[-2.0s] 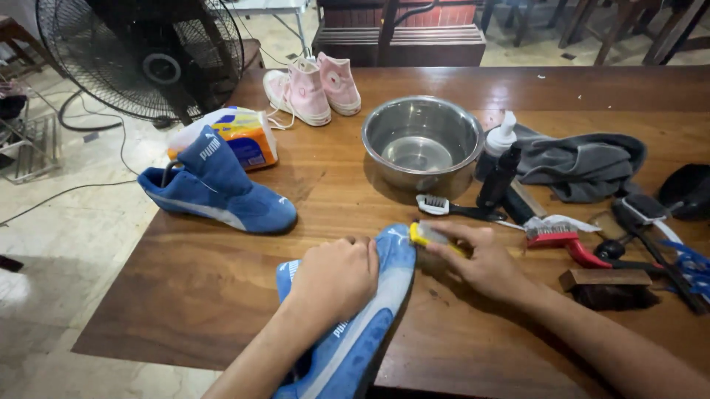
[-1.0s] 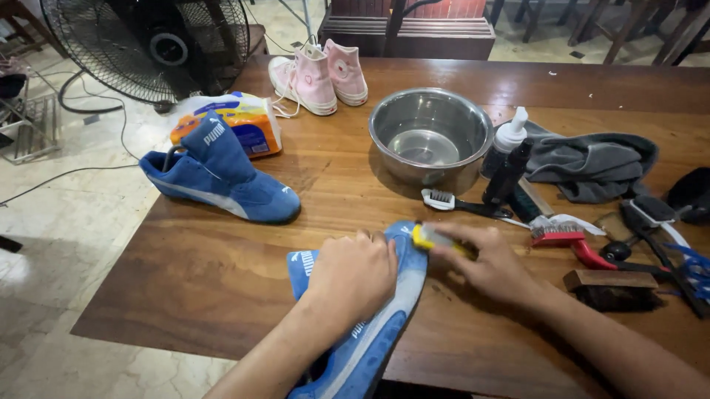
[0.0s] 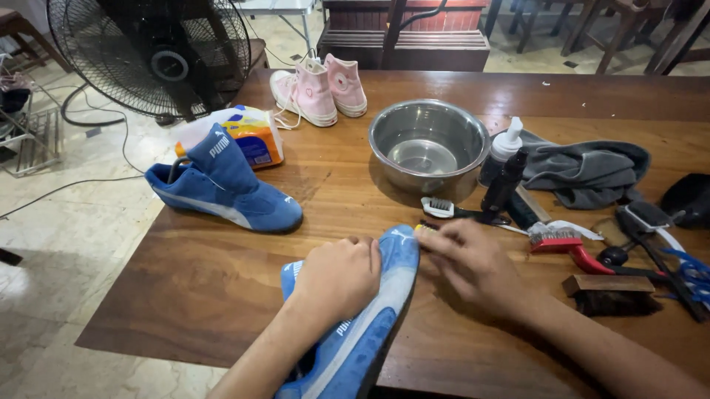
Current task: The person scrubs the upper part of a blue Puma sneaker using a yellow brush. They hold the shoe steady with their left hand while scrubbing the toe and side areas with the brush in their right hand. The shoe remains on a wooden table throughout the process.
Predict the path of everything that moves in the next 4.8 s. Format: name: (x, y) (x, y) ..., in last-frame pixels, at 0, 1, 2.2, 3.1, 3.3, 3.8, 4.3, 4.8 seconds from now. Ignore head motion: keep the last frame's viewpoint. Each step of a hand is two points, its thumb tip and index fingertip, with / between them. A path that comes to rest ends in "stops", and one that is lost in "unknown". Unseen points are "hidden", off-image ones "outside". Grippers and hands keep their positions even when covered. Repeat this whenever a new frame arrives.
blue Puma sneaker: (361, 327) (366, 329) (352, 316) (347, 299) (349, 304) (355, 310) (362, 317) (373, 322)
yellow brush: (426, 229) (462, 235) (462, 235) (462, 235) (462, 235) (454, 232) (448, 228) (445, 247)
left hand: (377, 246)/(366, 257) (384, 248)/(370, 262) (378, 244)/(369, 257) (392, 228)/(393, 225) (389, 225)/(394, 230) (404, 233)/(418, 233) (401, 239)/(415, 245) (407, 247)/(425, 248)
right hand: (433, 257)/(414, 234) (429, 264)/(406, 233) (419, 278)/(399, 237) (412, 275)/(392, 239) (408, 270)/(394, 220) (440, 248)/(447, 212) (453, 241)/(445, 204) (436, 266)/(430, 233)

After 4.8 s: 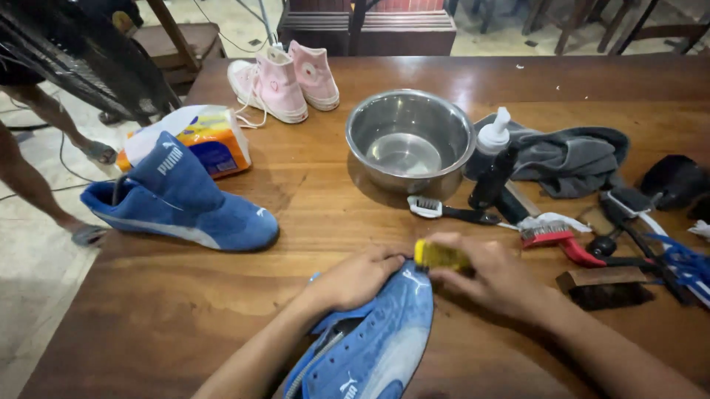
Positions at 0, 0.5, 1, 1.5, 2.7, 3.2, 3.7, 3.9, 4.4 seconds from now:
yellow brush: (444, 256) (439, 275) (433, 286) (435, 293) (440, 303) (444, 276) (436, 294) (437, 273) (434, 311)
left hand: (402, 258)/(419, 256) (405, 258)/(420, 261) (405, 259)/(420, 265) (402, 260)/(415, 263) (395, 249)/(400, 253) (396, 247)/(408, 252) stops
right hand: (434, 277)/(426, 241) (437, 287)/(426, 250) (436, 309)/(432, 269) (425, 314)/(433, 285) (434, 323)/(431, 292) (439, 290)/(432, 266) (428, 310)/(427, 292) (428, 287)/(427, 265) (427, 328)/(429, 304)

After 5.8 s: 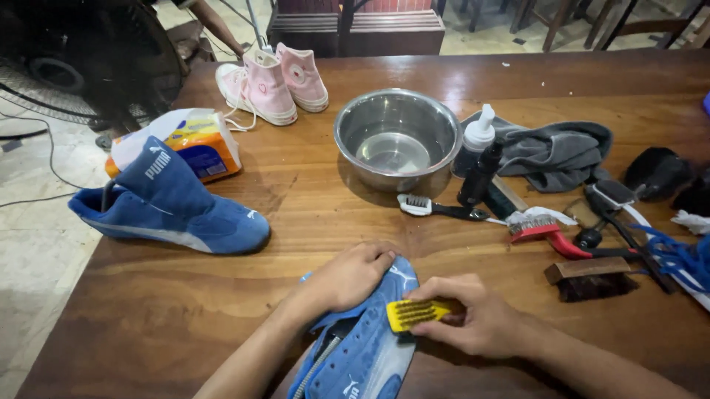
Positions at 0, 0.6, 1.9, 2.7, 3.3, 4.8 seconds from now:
yellow brush: (420, 313) (427, 281) (426, 265) (417, 293) (423, 268) (421, 287)
left hand: (393, 252)/(401, 258) (388, 252)/(395, 257) (400, 246)/(395, 268) (401, 247)/(385, 274) (395, 253)/(398, 266) (400, 247)/(382, 275)
right hand: (413, 331)/(408, 305) (415, 296)/(413, 272) (415, 274)/(417, 264) (408, 312)/(407, 287) (411, 285)/(418, 257) (410, 304)/(409, 285)

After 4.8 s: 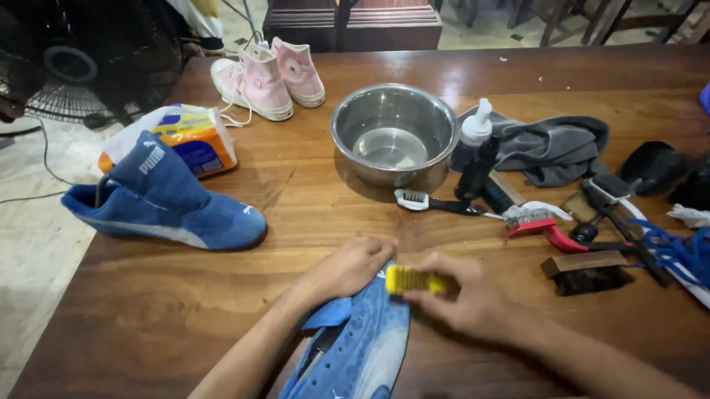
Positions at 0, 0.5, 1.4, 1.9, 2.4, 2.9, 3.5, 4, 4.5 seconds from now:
blue Puma sneaker: (358, 340) (354, 345) (355, 341) (361, 347) (355, 339) (353, 339) (359, 340) (367, 349) (372, 345)
yellow brush: (419, 282) (404, 327) (405, 335) (425, 263) (417, 302) (429, 276) (429, 266) (419, 281) (428, 302)
left hand: (398, 242)/(380, 270) (397, 241)/(374, 270) (398, 236)/(375, 268) (401, 237)/(382, 272) (394, 239)/(391, 270) (398, 238)/(394, 269) (400, 239)/(384, 269) (401, 241)/(384, 269) (404, 241)/(391, 276)
right hand: (408, 299)/(407, 280) (404, 349)/(389, 313) (403, 357)/(388, 320) (416, 279)/(415, 253) (401, 324)/(399, 297) (422, 286)/(416, 261) (419, 279)/(418, 255) (415, 297)/(410, 268) (414, 319)/(403, 291)

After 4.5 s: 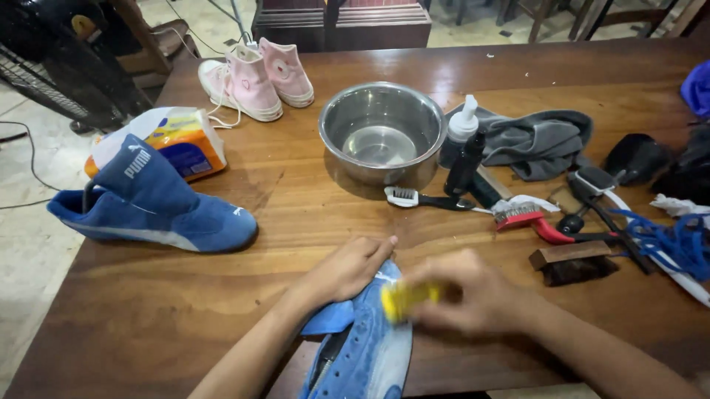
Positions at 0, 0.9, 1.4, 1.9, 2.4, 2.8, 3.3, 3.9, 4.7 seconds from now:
blue Puma sneaker: (364, 341) (368, 344) (375, 341) (361, 334) (360, 330) (360, 328) (366, 330) (368, 327) (366, 319)
yellow brush: (413, 296) (427, 260) (421, 278) (423, 241) (422, 238) (422, 238) (422, 238) (423, 222) (427, 208)
left hand: (394, 238)/(382, 273) (398, 241)/(386, 274) (400, 238)/(387, 270) (381, 227)/(377, 261) (376, 219)/(375, 258) (378, 222)/(371, 258) (376, 220)/(373, 261) (381, 229)/(382, 263) (381, 230)/(386, 262)
right hand: (404, 314)/(393, 286) (416, 279)/(413, 253) (411, 295)/(406, 271) (414, 255)/(405, 218) (403, 279)/(379, 249) (412, 305)/(379, 303) (426, 257)/(413, 246) (425, 237)/(430, 218) (435, 218)/(420, 205)

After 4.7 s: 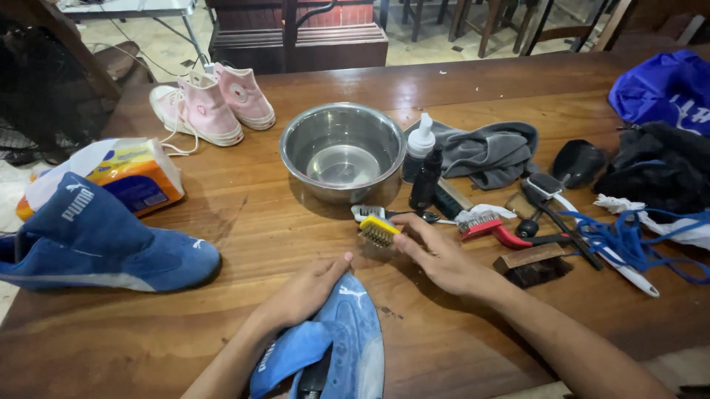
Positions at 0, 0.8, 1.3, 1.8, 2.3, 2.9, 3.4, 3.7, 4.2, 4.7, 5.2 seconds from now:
yellow brush: (385, 232) (380, 296) (381, 268) (362, 324) (366, 295) (361, 319) (375, 272) (368, 274) (358, 293) (369, 270) (357, 309)
left hand: (347, 253)/(355, 284) (347, 248)/(356, 290) (345, 247)/(336, 287) (344, 248)/(348, 289) (347, 248)/(352, 289) (344, 248)/(351, 291) (348, 240)/(340, 289) (349, 241)/(337, 289) (353, 241)/(342, 288) stops
right hand: (398, 236)/(383, 223) (374, 310)/(355, 278) (378, 277)/(366, 249) (372, 332)/(351, 300) (372, 301)/(354, 269) (371, 326)/(352, 293) (374, 276)/(363, 249) (378, 278)/(364, 253) (368, 300)/(357, 272) (375, 277)/(365, 252) (371, 312)/(354, 286)

